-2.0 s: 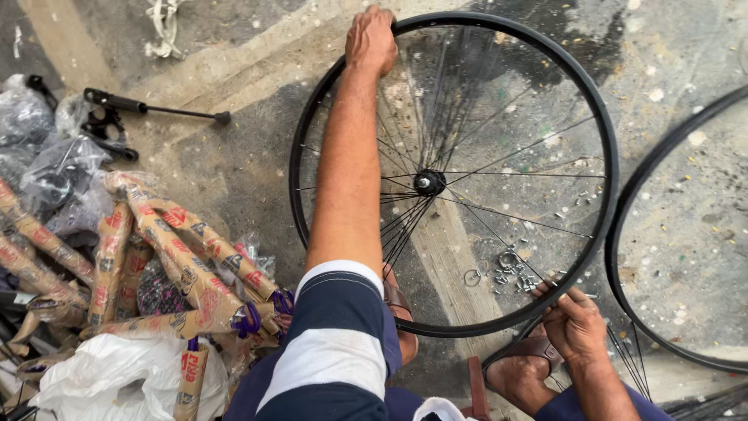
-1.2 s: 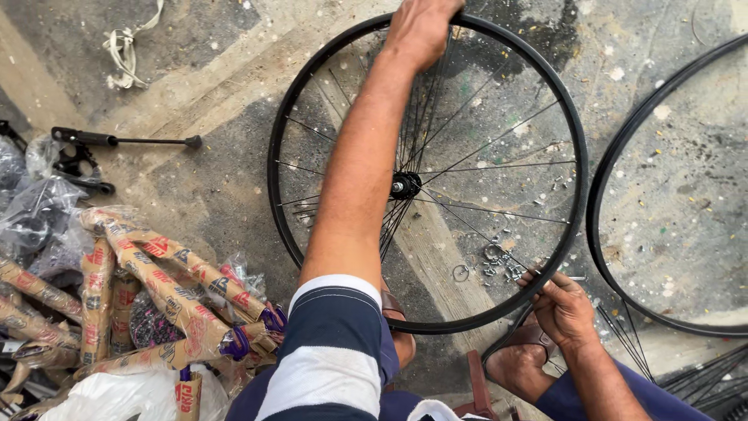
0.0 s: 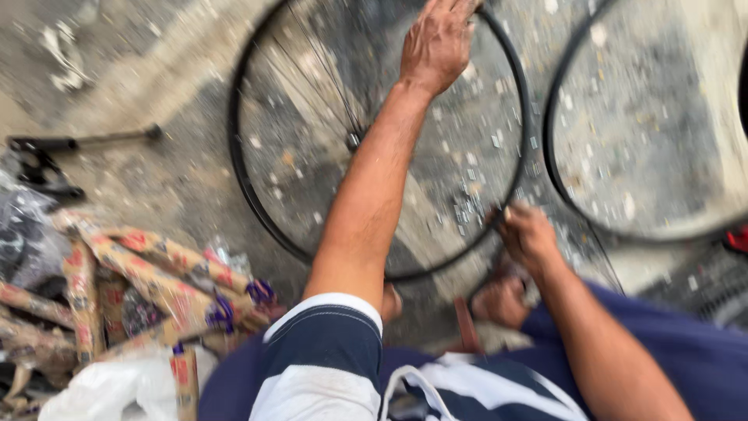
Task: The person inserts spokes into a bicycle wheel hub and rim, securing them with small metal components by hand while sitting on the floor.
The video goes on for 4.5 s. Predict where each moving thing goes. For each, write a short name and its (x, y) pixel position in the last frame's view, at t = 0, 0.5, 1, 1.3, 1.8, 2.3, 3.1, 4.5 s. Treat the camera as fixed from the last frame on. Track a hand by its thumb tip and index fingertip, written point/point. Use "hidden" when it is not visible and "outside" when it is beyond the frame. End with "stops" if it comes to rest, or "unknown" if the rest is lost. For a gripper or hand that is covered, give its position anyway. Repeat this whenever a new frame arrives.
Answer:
left hand: (466, 23)/(478, 5) (486, 212)/(489, 205) (489, 208)/(498, 205) (484, 198)/(493, 191) (487, 195)/(489, 185) (487, 190)/(487, 181) (482, 194)/(484, 186) (486, 190)/(482, 177)
right hand: (507, 214)/(497, 204) (502, 215)/(504, 201) (501, 212)/(503, 202) (498, 205)/(499, 193) (496, 193)/(494, 185) (496, 195)/(494, 187) (493, 199)/(492, 192) (493, 201)/(495, 192)

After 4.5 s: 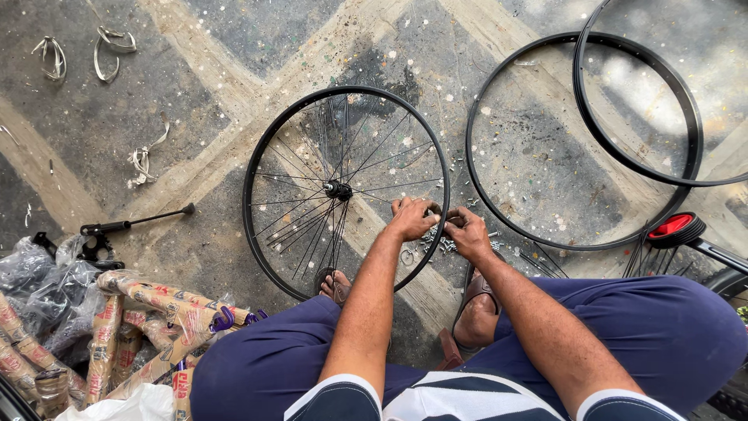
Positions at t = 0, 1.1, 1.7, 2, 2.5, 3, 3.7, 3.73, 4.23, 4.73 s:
black spoked bicycle wheel: (344, 193) (345, 192) (350, 183) (351, 183) (357, 179) (359, 177) (356, 183) stops
left hand: (438, 217)/(436, 212) (440, 220)/(436, 211) (449, 202)/(449, 202) (450, 205)/(451, 202) (278, 119)/(270, 117) (262, 150)/(264, 139) (279, 128)/(282, 113) (280, 130)/(283, 115) (299, 104)/(310, 91) (314, 105)/(326, 87)
right hand: (444, 224)/(445, 218) (442, 225)/(448, 211) (452, 214)/(459, 195) (453, 212)/(459, 196) (454, 206)/(466, 195) (454, 208)/(465, 198) (452, 211)/(464, 200) stops

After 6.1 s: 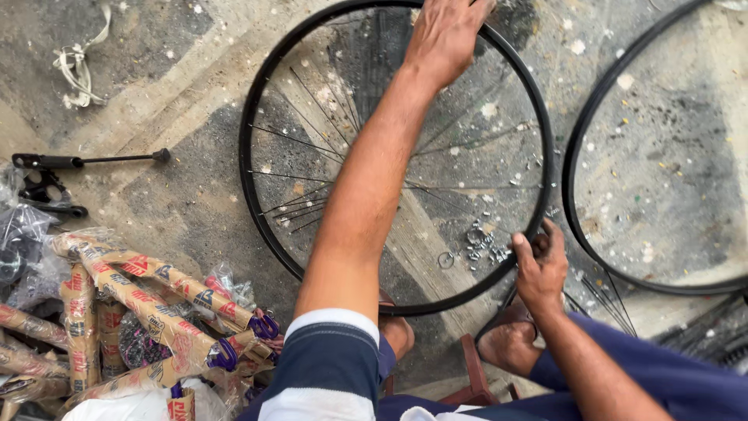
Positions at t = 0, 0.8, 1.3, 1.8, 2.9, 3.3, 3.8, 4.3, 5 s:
black spoked bicycle wheel: (397, 159) (392, 189) (393, 175) (392, 167) (391, 180) (392, 181) (394, 189) (400, 211) (407, 205)
right hand: (519, 237)/(539, 220) (522, 259)/(518, 241) (525, 241)/(519, 225) (508, 243)/(512, 232) (498, 254)/(509, 241) (498, 254)/(511, 244) (498, 258)/(512, 239) (541, 242)/(537, 234) (533, 255)/(539, 253)

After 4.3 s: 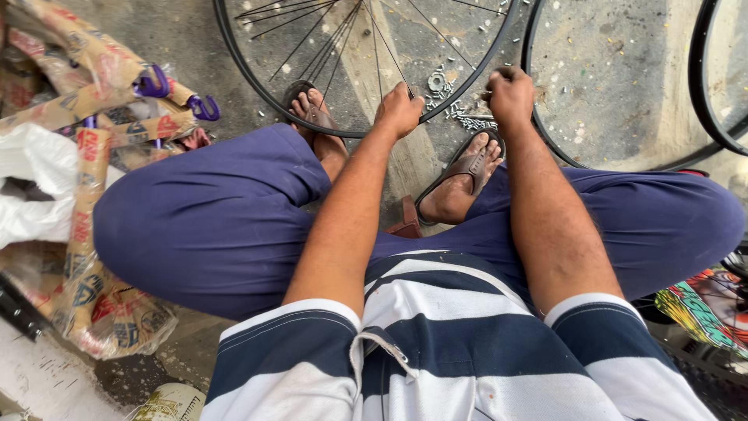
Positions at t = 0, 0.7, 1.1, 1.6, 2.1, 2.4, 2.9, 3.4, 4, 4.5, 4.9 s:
black spoked bicycle wheel: (368, 14) (375, 35) (370, 36) (369, 35) outside outside outside outside outside outside (361, 18)
left hand: (422, 95)/(407, 88) (466, 78)/(460, 81) (480, 66)/(471, 65) (485, 64)/(478, 75) (480, 68)/(479, 71) (477, 63)/(468, 65) (467, 78)/(462, 82) (469, 80)/(456, 87) (472, 74)/(463, 81) (473, 74)/(457, 74) (423, 74)/(409, 55)
right hand: (492, 68)/(490, 67) (481, 105)/(487, 104) (503, 98)/(502, 91) (488, 85)/(504, 75) (480, 86)/(484, 79) (477, 86)/(482, 80) (501, 72)/(501, 64) (477, 29)/(480, 25) outside (525, 17)/(524, 12) (488, 66)/(489, 62)

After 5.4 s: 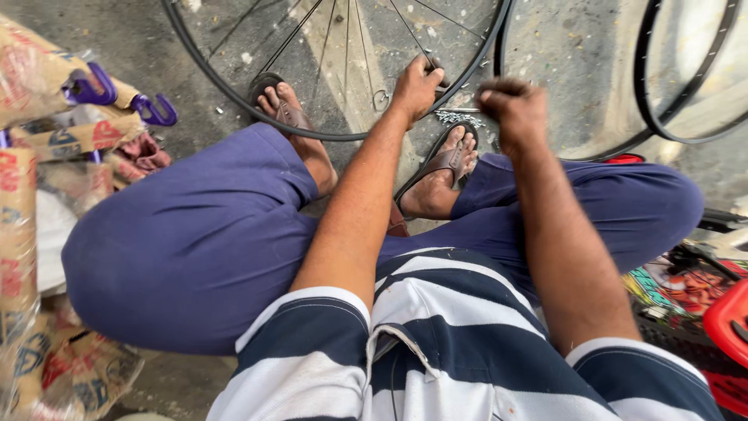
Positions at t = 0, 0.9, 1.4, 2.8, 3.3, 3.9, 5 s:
black spoked bicycle wheel: (339, 18) (348, 32) (342, 26) (353, 41) (352, 42) (350, 41) outside
left hand: (445, 68)/(441, 69) (461, 63)/(459, 63) (459, 63)/(457, 64) (463, 64)/(459, 60) (461, 65)/(457, 61) (460, 66)/(458, 64) (467, 41)/(436, 23)
right hand: (484, 95)/(485, 86) (473, 88)/(486, 81) (464, 90)/(478, 81) (469, 86)/(485, 77) (467, 86)/(480, 80) (467, 82)/(482, 79) (461, 67)/(464, 63)

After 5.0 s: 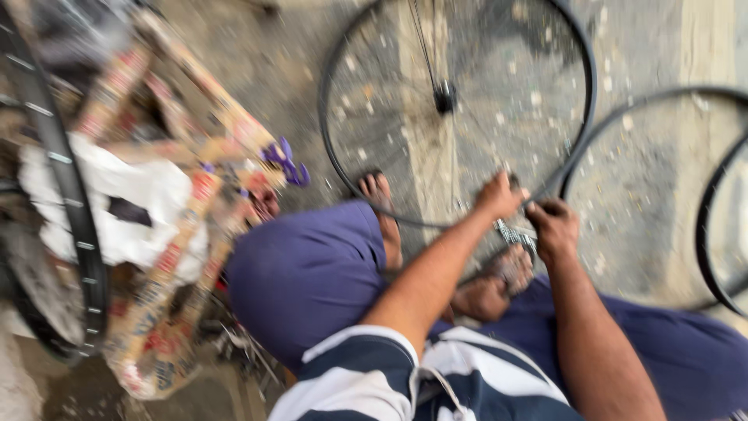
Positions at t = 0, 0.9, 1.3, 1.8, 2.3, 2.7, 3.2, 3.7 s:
black spoked bicycle wheel: (453, 98) (453, 102) (447, 108) (446, 111) (460, 103) (460, 109) (466, 103) (467, 104)
left hand: (538, 187)/(513, 168) (527, 183)/(518, 163) (513, 197)/(513, 188) (512, 202)/(515, 198) (544, 173)/(541, 158) (385, 0)/outside (364, 22)/(356, 15) (369, 16)/outside
right hand: (529, 205)/(532, 203) (521, 195)/(524, 184) (521, 207)/(526, 203) (525, 211)/(528, 200) (535, 207)/(528, 196) (536, 214)/(530, 204) (538, 219)/(533, 211) (538, 219)/(533, 211)

